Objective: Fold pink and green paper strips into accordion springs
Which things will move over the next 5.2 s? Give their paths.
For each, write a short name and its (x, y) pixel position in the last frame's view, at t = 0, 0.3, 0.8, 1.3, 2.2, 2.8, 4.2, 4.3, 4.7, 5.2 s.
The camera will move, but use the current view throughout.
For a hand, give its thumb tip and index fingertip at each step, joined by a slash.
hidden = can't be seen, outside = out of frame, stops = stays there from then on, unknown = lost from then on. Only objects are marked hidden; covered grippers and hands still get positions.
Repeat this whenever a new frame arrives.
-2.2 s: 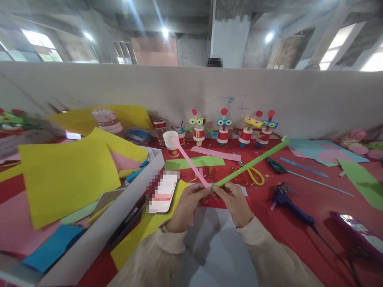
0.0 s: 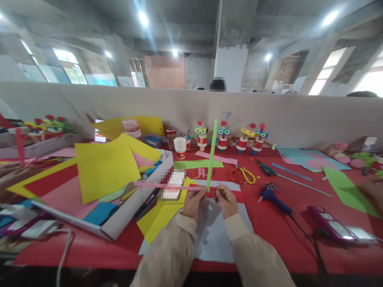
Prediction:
pink paper strip: (172, 187) (174, 183) (174, 186) (175, 186) (173, 187) (172, 188) (228, 231) (261, 219) (258, 209) (248, 181)
green paper strip: (212, 154) (220, 157) (220, 157) (221, 157) (209, 155) (209, 157) (213, 160) (212, 159) (209, 158) (202, 159)

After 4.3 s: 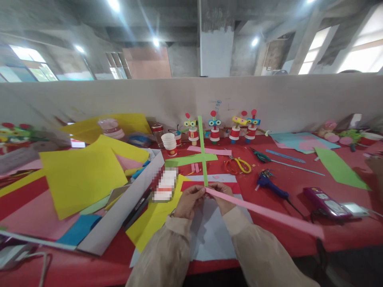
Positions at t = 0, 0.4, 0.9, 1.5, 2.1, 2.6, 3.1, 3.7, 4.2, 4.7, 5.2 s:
pink paper strip: (259, 210) (256, 200) (243, 172) (231, 166) (218, 156) (216, 154) (207, 151) (209, 156) (206, 157) (205, 157) (207, 153)
green paper strip: (203, 152) (200, 152) (192, 154) (184, 166) (165, 168) (164, 179) (156, 186) (158, 190) (157, 188) (160, 188) (166, 187)
left hand: (207, 188)/(205, 191) (205, 188)/(204, 191) (205, 187)/(203, 189) (205, 187)/(203, 190) (202, 186)/(200, 184) (207, 188)/(206, 193) (205, 186)/(202, 196) (207, 189)/(206, 194) (205, 187)/(203, 196) (205, 187)/(204, 192) (207, 190)/(206, 191)
right hand: (206, 187)/(208, 188) (205, 188)/(205, 188) (206, 187)/(205, 189) (208, 184)/(208, 189) (208, 186)/(209, 181) (207, 187)/(206, 191) (216, 180)/(215, 189) (209, 185)/(208, 191) (206, 189)/(206, 193) stops

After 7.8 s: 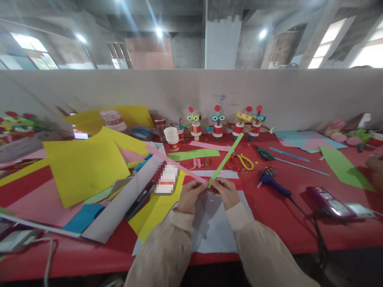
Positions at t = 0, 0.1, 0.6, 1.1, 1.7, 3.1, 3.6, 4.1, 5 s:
pink paper strip: (178, 166) (179, 166) (166, 181) (161, 187) (163, 192) (167, 187) (166, 180) (171, 177) (180, 175)
green paper strip: (226, 159) (226, 159) (224, 147) (206, 150) (205, 152) (206, 160) (207, 156) (210, 154) (215, 153)
right hand: (211, 180)/(211, 185) (211, 180)/(210, 185) (209, 184)/(210, 187) (206, 185)/(207, 187) (210, 183)/(211, 191) (209, 181)/(210, 189) (207, 183)/(207, 190) stops

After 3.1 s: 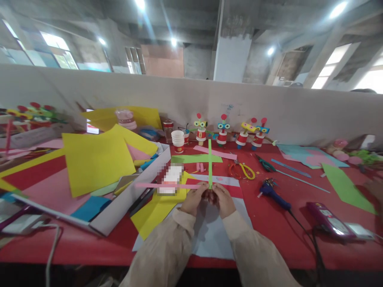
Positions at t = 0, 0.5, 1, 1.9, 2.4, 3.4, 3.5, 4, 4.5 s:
pink paper strip: (172, 187) (171, 180) (176, 178) (185, 176) (179, 181) (176, 184) (178, 190) (174, 197) (175, 185)
green paper strip: (211, 165) (213, 161) (216, 160) (220, 160) stops

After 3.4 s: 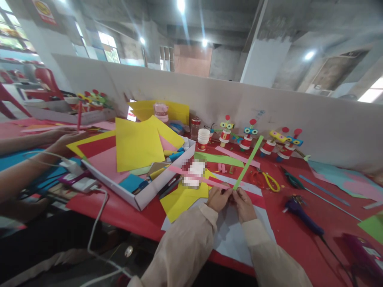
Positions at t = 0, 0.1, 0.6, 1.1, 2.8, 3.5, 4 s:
pink paper strip: (200, 179) (202, 184) (198, 190) (200, 179) (283, 227) (269, 190) (268, 183)
green paper strip: (248, 163) (249, 162) (249, 161) (248, 162) (244, 158) (229, 162) (224, 159)

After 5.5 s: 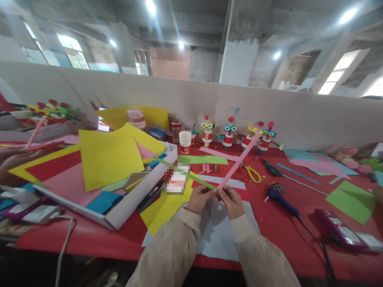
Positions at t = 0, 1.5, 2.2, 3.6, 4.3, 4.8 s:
pink paper strip: (239, 161) (217, 163) (233, 160) (219, 159) (200, 163) (198, 166)
green paper strip: (183, 172) (175, 187) (174, 192) (256, 211) (247, 178) (244, 172)

